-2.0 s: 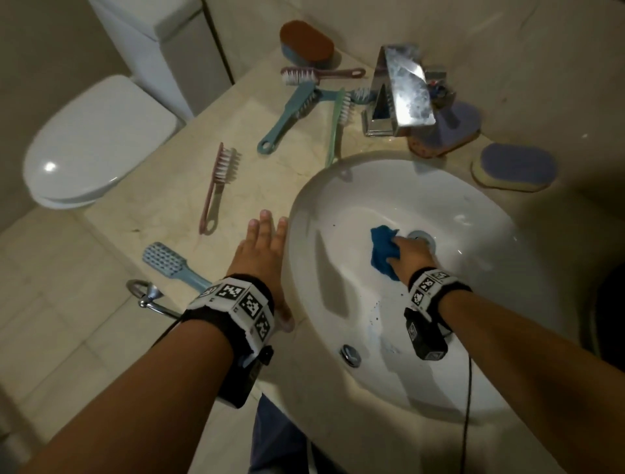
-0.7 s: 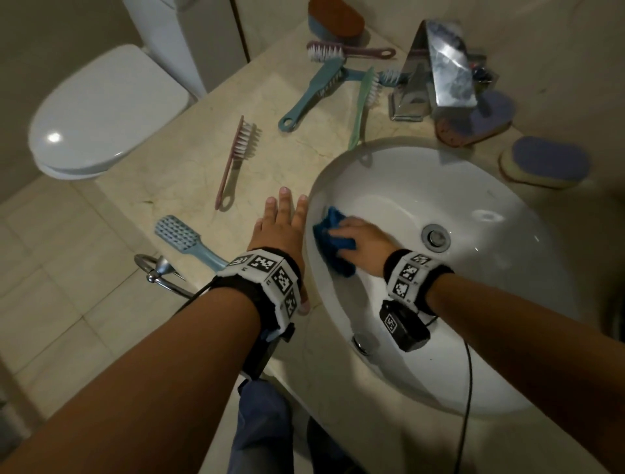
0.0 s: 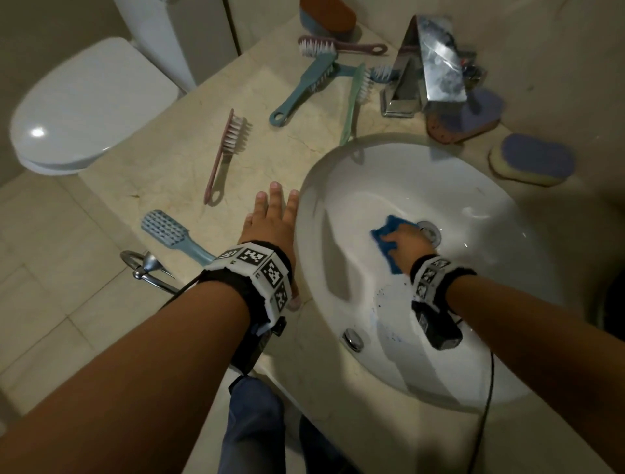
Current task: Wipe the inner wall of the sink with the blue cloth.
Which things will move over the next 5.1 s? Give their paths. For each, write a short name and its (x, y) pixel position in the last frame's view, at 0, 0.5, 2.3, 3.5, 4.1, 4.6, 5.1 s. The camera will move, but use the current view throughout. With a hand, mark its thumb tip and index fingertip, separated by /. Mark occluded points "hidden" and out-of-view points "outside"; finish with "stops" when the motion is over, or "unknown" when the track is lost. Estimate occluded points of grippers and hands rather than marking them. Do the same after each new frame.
blue cloth: (390, 242) (412, 239) (414, 276) (379, 276) (376, 272) (394, 278) (358, 302)
right hand: (391, 245)/(381, 237) (398, 245)/(394, 239) (418, 280)/(406, 265) (386, 278)/(363, 264) (383, 271)/(362, 259) (399, 278)/(379, 262) (365, 305)/(351, 293)

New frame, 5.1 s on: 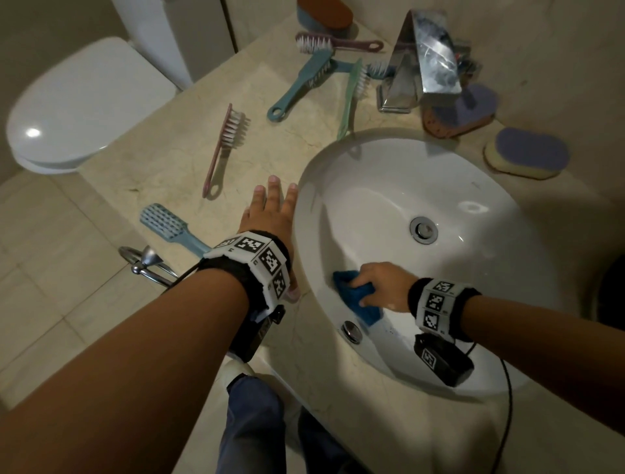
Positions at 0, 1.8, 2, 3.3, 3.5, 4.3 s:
blue cloth: (356, 296) (408, 239) (412, 291) (387, 251) (405, 243) (431, 258)
right hand: (363, 298)/(349, 287) (417, 237)/(397, 222) (418, 290)/(393, 276) (382, 264)/(393, 257) (398, 242)/(399, 254) (429, 261)/(429, 263)

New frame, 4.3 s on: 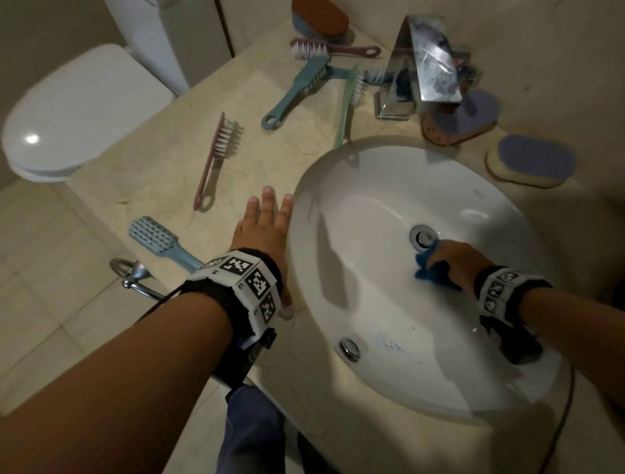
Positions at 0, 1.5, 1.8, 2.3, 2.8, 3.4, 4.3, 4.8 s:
blue cloth: (433, 268) (363, 259) (362, 267) (373, 300) (337, 326) (372, 344) (386, 342) (398, 330)
left hand: (287, 311)/(286, 193) (286, 305)/(285, 192) (283, 299)/(284, 193) (286, 307)/(285, 194) (286, 301)/(284, 193) (286, 304)/(285, 193) stops
right hand: (431, 272)/(431, 273) (367, 265)/(354, 247) (368, 270)/(353, 255) (378, 302)/(360, 287) (331, 333)/(323, 312) (377, 356)/(362, 340) (394, 345)/(368, 333) (402, 333)/(372, 317)

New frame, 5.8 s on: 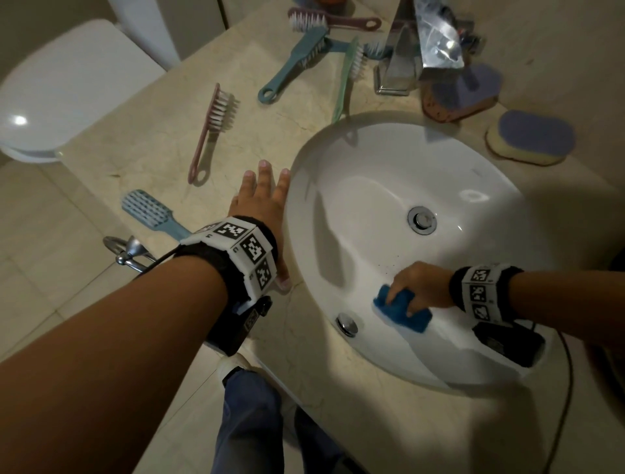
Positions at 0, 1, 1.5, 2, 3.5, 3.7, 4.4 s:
blue cloth: (400, 309) (385, 247) (426, 265) (406, 232) (352, 287) (401, 296) (360, 311)
right hand: (404, 309)/(388, 302) (389, 260)/(378, 254) (424, 271)/(416, 263) (408, 238)/(398, 225) (365, 294)/(348, 282) (408, 298)/(402, 294) (369, 321)/(349, 301)

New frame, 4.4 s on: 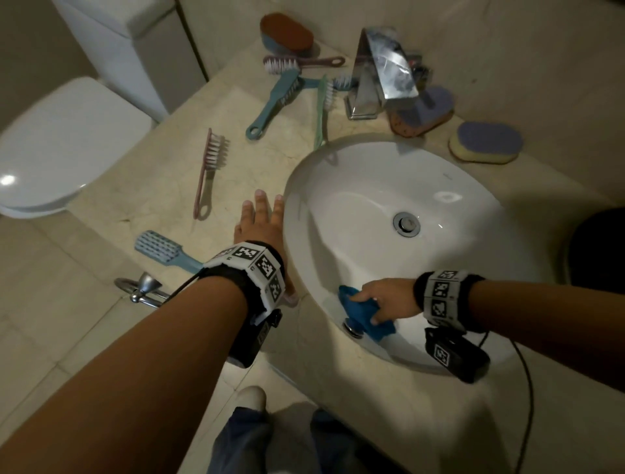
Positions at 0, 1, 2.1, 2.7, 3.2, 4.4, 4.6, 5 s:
blue cloth: (363, 314) (486, 323) hidden hidden hidden hidden hidden hidden
left hand: (291, 296)/(276, 195) (415, 297)/(422, 224) unknown
right hand: (372, 322)/(351, 306) (483, 347)/(506, 291) unknown

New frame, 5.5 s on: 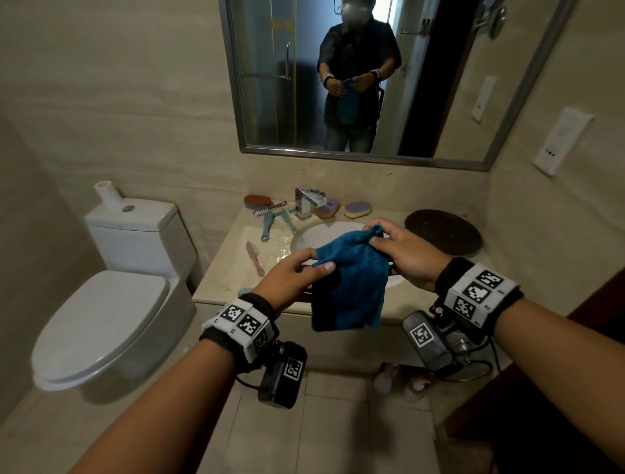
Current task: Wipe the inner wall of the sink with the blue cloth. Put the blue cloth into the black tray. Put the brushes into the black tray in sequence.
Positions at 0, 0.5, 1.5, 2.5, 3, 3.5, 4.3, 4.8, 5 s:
blue cloth: (350, 280) (335, 276) (362, 274) (390, 215) (422, 204) (437, 204) (438, 214) (441, 206) (444, 200)
left hand: (331, 263)/(334, 262) (299, 232)/(309, 244) (333, 262)/(338, 260) (371, 208)/(370, 209) (407, 202)/(406, 195) (425, 205)/(422, 198) (424, 214)/(424, 208) (420, 205)/(417, 197) (417, 203)/(414, 194)
right hand: (368, 236)/(357, 235) (359, 240)/(348, 255) (377, 266)/(375, 261) (400, 212)/(401, 216) (435, 206)/(436, 198) (450, 208)/(452, 200) (453, 218)/(448, 216) (456, 209)/(456, 206) (455, 206)/(453, 201)

